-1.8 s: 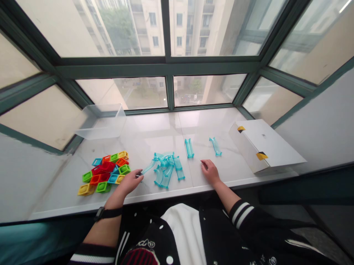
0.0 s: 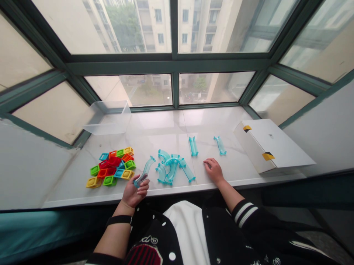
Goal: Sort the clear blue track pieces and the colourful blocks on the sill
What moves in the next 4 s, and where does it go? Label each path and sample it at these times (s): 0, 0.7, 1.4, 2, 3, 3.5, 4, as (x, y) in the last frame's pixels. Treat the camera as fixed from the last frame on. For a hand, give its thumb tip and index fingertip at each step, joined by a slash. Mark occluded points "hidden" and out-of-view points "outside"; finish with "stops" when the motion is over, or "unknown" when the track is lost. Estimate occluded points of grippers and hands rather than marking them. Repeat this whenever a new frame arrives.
clear blue wavy track piece: (145, 171) (166, 161) (185, 150) (199, 148) (219, 143) (220, 142) (214, 139)
left hand: (143, 176)/(144, 176) (161, 174)/(163, 166) (185, 175)/(186, 161) (175, 176)/(179, 165) (150, 178)/(153, 174) (151, 177)/(153, 174) (150, 176)/(149, 171)
right hand: (206, 164)/(204, 163) (205, 161)/(203, 159) (183, 175)/(184, 161) (204, 164)/(203, 153) (222, 148)/(222, 142) (221, 149)/(222, 144) (227, 146)/(220, 144)

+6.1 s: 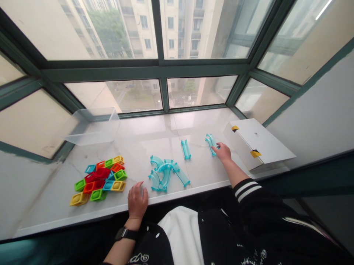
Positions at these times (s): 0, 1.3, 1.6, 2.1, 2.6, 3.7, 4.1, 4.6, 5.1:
clear blue curved track piece: (164, 167) (164, 167) (164, 167) (164, 167) (164, 167) (161, 172) (161, 172) (176, 164) (188, 156)
left hand: (145, 188)/(144, 182) (145, 188)/(145, 183) (145, 188)/(145, 183) (146, 188)/(144, 181) (153, 189)/(150, 180) (151, 179)/(155, 179) (148, 180)/(152, 177) (177, 174)/(172, 168) (189, 171)/(187, 163)
right hand: (213, 147)/(216, 145) (212, 152)/(217, 146) (212, 153)/(219, 146) (216, 169)/(215, 162) (185, 187)/(180, 176) (180, 186)/(176, 175) (179, 185)/(177, 174) (182, 180)/(177, 169) (191, 169)/(190, 167)

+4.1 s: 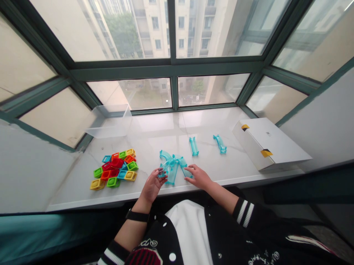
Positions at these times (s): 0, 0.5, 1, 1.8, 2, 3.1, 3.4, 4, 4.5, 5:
clear blue curved track piece: (170, 165) (184, 159) (196, 152) (208, 145) stops
clear blue curved track piece: hidden hidden (165, 169) (165, 169) (165, 169) (165, 169) (165, 169) (165, 169) (170, 164) (150, 159)
left hand: (158, 171)/(161, 170) (185, 168)/(180, 162) (196, 166)/(195, 158) (199, 164)/(198, 158) (185, 165)/(184, 160) (161, 171)/(160, 170) (161, 172)/(160, 171) (167, 168)/(164, 170) (164, 167)/(163, 171) (148, 166)/(148, 170)
right hand: (186, 179)/(184, 169) (189, 173)/(185, 163) (199, 164)/(198, 162) (211, 153)/(209, 153) (211, 153)/(209, 153) (210, 153)/(207, 151) (210, 154)/(208, 151) (209, 154)/(210, 147) (191, 177)/(188, 172) (192, 178)/(188, 176)

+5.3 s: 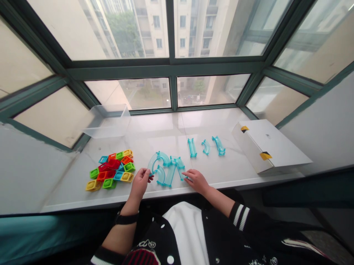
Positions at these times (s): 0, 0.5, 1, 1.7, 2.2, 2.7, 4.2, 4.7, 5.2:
clear blue curved track piece: (152, 162) (171, 171) (177, 176) (199, 149) (208, 144) stops
left hand: (151, 169)/(150, 174) (166, 172)/(165, 176) (169, 169)/(170, 174) (195, 168)/(194, 159) (212, 158)/(208, 149) (212, 160)/(206, 149) (209, 160)/(202, 149) (210, 161)/(202, 149) (181, 169)/(182, 164)
right hand: (185, 179)/(181, 174) (189, 170)/(186, 162) (188, 176)/(186, 176) (206, 160)/(205, 160) (211, 153)/(209, 152) (209, 153)/(206, 152) (209, 155)/(208, 148) (209, 155)/(209, 148) (213, 162)/(214, 159)

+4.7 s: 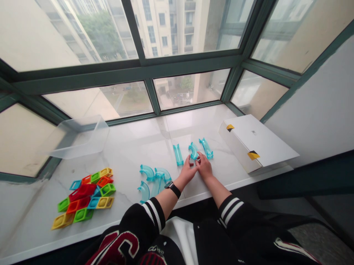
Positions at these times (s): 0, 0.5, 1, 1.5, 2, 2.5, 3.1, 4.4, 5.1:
clear blue straight track piece: (163, 196) (163, 196) (163, 196) (163, 193) (179, 170) (176, 161) (178, 153) stops
left hand: (199, 167)/(190, 155) (165, 186)/(166, 179) (151, 206)/(154, 200) (156, 204)/(161, 197) (165, 198)/(167, 186) (176, 184)/(176, 173) (180, 171)/(179, 160) stops
right hand: (197, 161)/(197, 153) (202, 169)/(203, 165) (172, 204)/(166, 198) (175, 200)/(171, 200) (184, 183)/(181, 180) (183, 174)/(178, 173) (185, 161)/(180, 160) (185, 161)/(180, 159) (184, 162)/(180, 157)

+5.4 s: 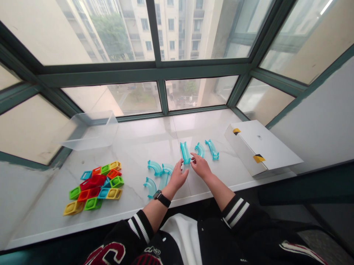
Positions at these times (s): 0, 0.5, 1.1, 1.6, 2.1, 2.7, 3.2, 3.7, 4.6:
clear blue curved track piece: (151, 186) (151, 186) (151, 187) (136, 187) (148, 178) (179, 169) (201, 156) (201, 149) (201, 149)
left hand: (188, 170)/(183, 158) (165, 174)/(165, 167) (149, 193)/(149, 197) (136, 191)/(136, 193) (146, 186)/(145, 189) (180, 180)/(179, 180) (201, 172)/(199, 162) (204, 164)/(200, 153) (203, 165)/(197, 153)
right hand: (192, 162)/(190, 154) (197, 170)/(194, 163) (172, 199)/(163, 190) (169, 203)/(161, 193) (164, 198)/(157, 185) (185, 185)/(184, 181) (205, 168)/(204, 167) (205, 158)/(204, 158) (203, 157)/(201, 156)

